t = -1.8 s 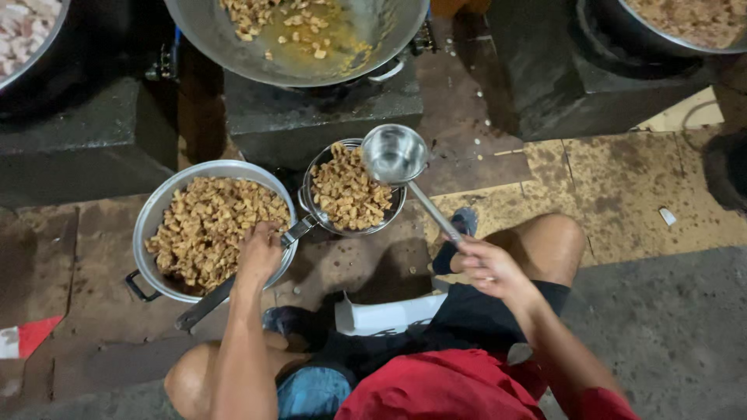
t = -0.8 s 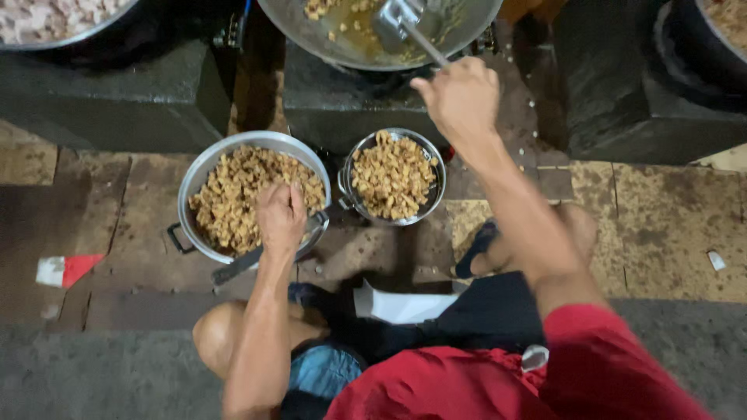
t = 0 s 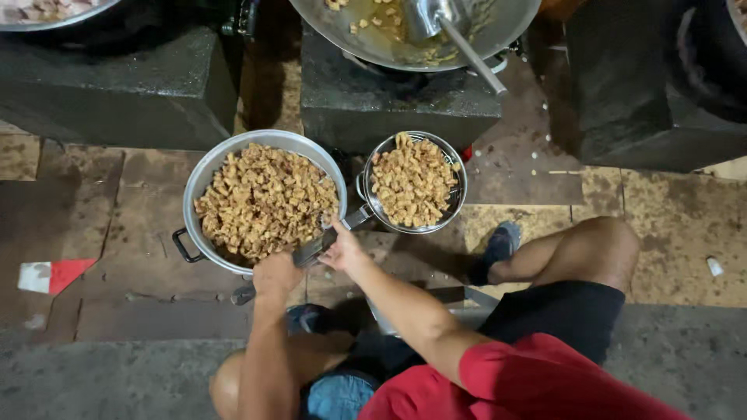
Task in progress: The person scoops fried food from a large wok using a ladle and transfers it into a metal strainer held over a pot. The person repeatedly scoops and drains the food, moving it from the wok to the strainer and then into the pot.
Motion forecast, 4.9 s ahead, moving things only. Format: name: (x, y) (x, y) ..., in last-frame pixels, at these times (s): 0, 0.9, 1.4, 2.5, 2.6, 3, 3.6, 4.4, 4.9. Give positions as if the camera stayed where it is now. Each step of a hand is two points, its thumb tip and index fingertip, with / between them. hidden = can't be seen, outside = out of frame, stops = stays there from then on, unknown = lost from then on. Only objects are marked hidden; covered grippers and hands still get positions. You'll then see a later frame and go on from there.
long-handled wire strainer: (399, 190) (395, 199) (397, 197) (404, 196) (404, 201) (402, 212) (412, 207) (409, 219) (411, 214)
left hand: (311, 267)/(291, 255) (294, 279)/(282, 271) (293, 280)/(281, 275) (297, 278)/(283, 270) (297, 277)/(283, 267) (296, 281)/(284, 272) (298, 288)/(285, 275) stops
right hand: (332, 215)/(320, 232) (318, 232)/(312, 240) (315, 232)/(310, 241) (312, 223)/(309, 231) (313, 222)/(310, 229) (315, 225)/(309, 232) (313, 229)/(308, 237) (318, 233)/(310, 243) (318, 233)/(312, 241)

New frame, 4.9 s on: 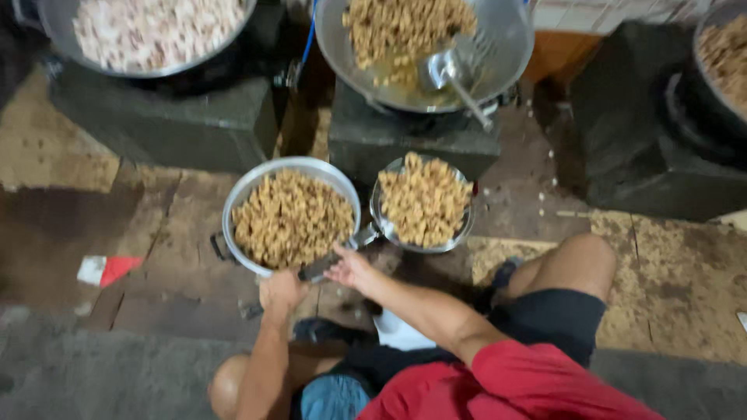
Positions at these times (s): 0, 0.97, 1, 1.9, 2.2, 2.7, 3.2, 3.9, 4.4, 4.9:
long-handled wire strainer: (411, 211) (414, 204) (414, 205) (416, 207) (395, 224) (306, 227) (272, 225) (361, 198) (399, 217) (409, 212)
left hand: (308, 285)/(300, 277) (306, 283)/(300, 275) (306, 282)/(300, 275) (309, 282)/(301, 275) (289, 296)/(285, 284) (206, 354)/(201, 355) (210, 358)/(199, 371) (231, 297)/(228, 290) (300, 265)/(287, 246) (318, 266)/(315, 261)
right hand: (333, 241)/(327, 250) (333, 237)/(329, 245) (334, 237)/(328, 245) (336, 236)/(331, 246) (319, 250)/(314, 260) (234, 295)/(238, 302) (220, 297)/(229, 307) (274, 268)/(268, 277) (447, 225)/(440, 221) (459, 145)/(473, 119)

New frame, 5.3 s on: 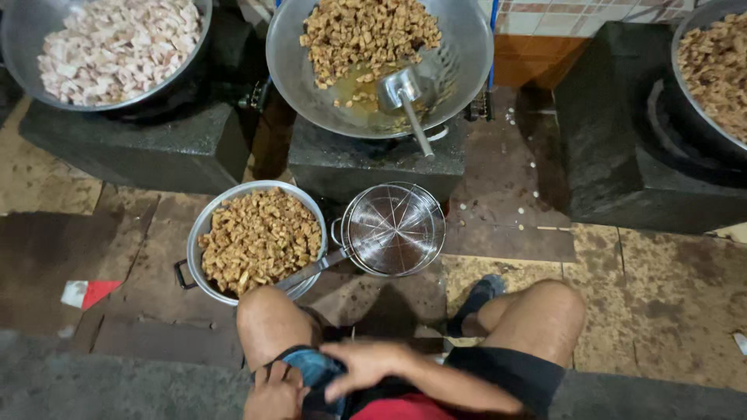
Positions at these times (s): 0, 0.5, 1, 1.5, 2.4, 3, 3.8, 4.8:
steel ladle: (403, 96) (403, 96) (403, 96) (403, 93) (442, 55) (437, 81) (439, 73) (398, 86)
blue cloth pot holder: (306, 373) (309, 180) (318, 120) (314, 129) (333, 131) (318, 121) (286, 259) (212, 320)
large metal wok: (379, 54) (379, 54) (379, 54) (361, 41) (381, 40) (377, 36) (362, 47) (362, 47)
left hand: (304, 388)/(297, 369) (293, 200)/(309, 204) (306, 119)/(309, 124) (304, 130)/(298, 142) (323, 120)/(317, 130) (306, 115)/(299, 128) (287, 240)/(266, 238) (256, 175)/(243, 169)
right hand: (331, 384)/(323, 348) (335, 211)/(335, 194) (408, 145)/(415, 134) (433, 159)/(440, 152) (453, 134)/(450, 136) (453, 155)/(451, 157) (438, 147)/(427, 150) (394, 141)/(398, 145)

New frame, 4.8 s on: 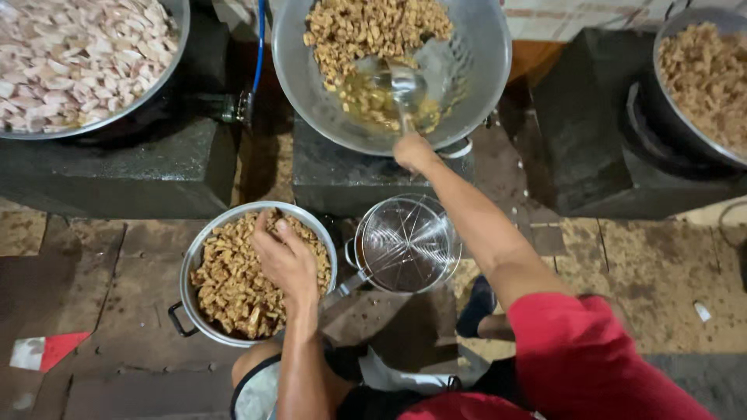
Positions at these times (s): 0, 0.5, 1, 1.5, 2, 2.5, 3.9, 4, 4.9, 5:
steel ladle: (400, 93) (371, 86) (432, 189) (441, 234) (454, 229) (438, 69) (444, 52) (455, 60) (338, 75) (351, 80)
left hand: (282, 221)/(264, 213) (281, 216)/(263, 208) (291, 213)/(273, 204) (316, 232)/(305, 231) (314, 245)/(303, 238) (316, 241)/(304, 235) (316, 253)/(311, 248) (315, 253)/(311, 246) (320, 245)/(318, 238) (319, 242)/(318, 236)
right hand: (400, 153)/(404, 157) (408, 127)/(400, 141) (495, 281)/(474, 280) (465, 325)/(478, 304) (502, 318)/(482, 312) (459, 153)/(470, 137) (466, 119)/(476, 105) (455, 117)/(461, 116) (364, 115)/(362, 125) (381, 119)/(376, 129)

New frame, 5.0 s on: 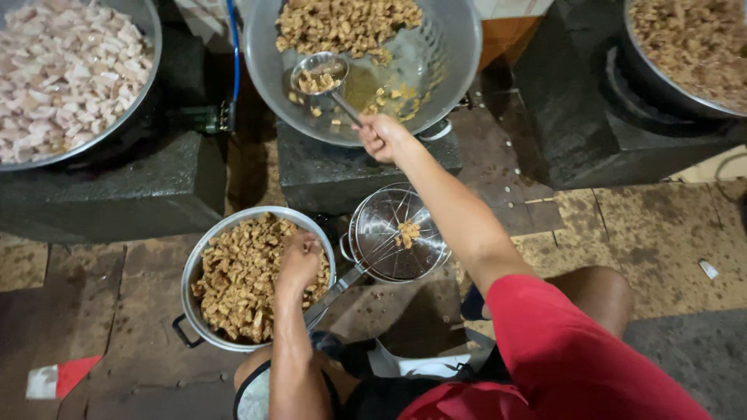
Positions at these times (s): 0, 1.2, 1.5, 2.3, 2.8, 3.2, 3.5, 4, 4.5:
steel ladle: (326, 82) (425, 212) (434, 202) (408, 75) (347, 67) (317, 72) (324, 88) (407, 150) (425, 212)
left hand: (313, 241)/(311, 236) (305, 304)/(297, 304) (301, 295)/(293, 299) (294, 212)/(304, 206) (287, 214)/(300, 207) (283, 216)/(298, 209) (306, 211)/(304, 202) (347, 223)/(336, 205) (350, 235)/(338, 219)
right hand: (359, 116)/(356, 126) (472, 290)/(477, 273) (474, 290)/(481, 266) (442, 136)/(446, 134) (348, 134)/(352, 139) (347, 126)/(352, 132) (359, 134)/(363, 141) (478, 238)/(470, 230) (470, 295)/(472, 275)

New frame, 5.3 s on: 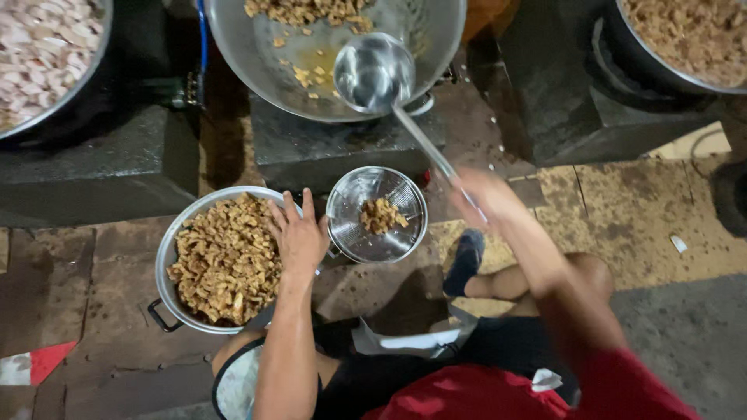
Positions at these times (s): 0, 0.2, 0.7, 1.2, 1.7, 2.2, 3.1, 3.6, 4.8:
steel ladle: (386, 90) (386, 39) (320, 62) (297, 56) (369, 121) (406, 199) (395, 110) (335, 43) (341, 71)
left hand: (326, 218)/(305, 189) (324, 220)/(301, 191) (321, 220)/(296, 192) (319, 219)/(292, 192) (319, 222)/(296, 194) (324, 227)/(303, 200) (321, 235)/(297, 210) (315, 230)/(291, 210) (319, 230)/(296, 207)
right hand: (456, 181)/(445, 181) (406, 107)/(415, 114) (343, 119)/(347, 128) (332, 102)/(336, 107) (440, 204)/(432, 200) (442, 274)/(449, 249) (467, 200)/(461, 205) (358, 105)/(365, 97) (366, 134)/(372, 139)

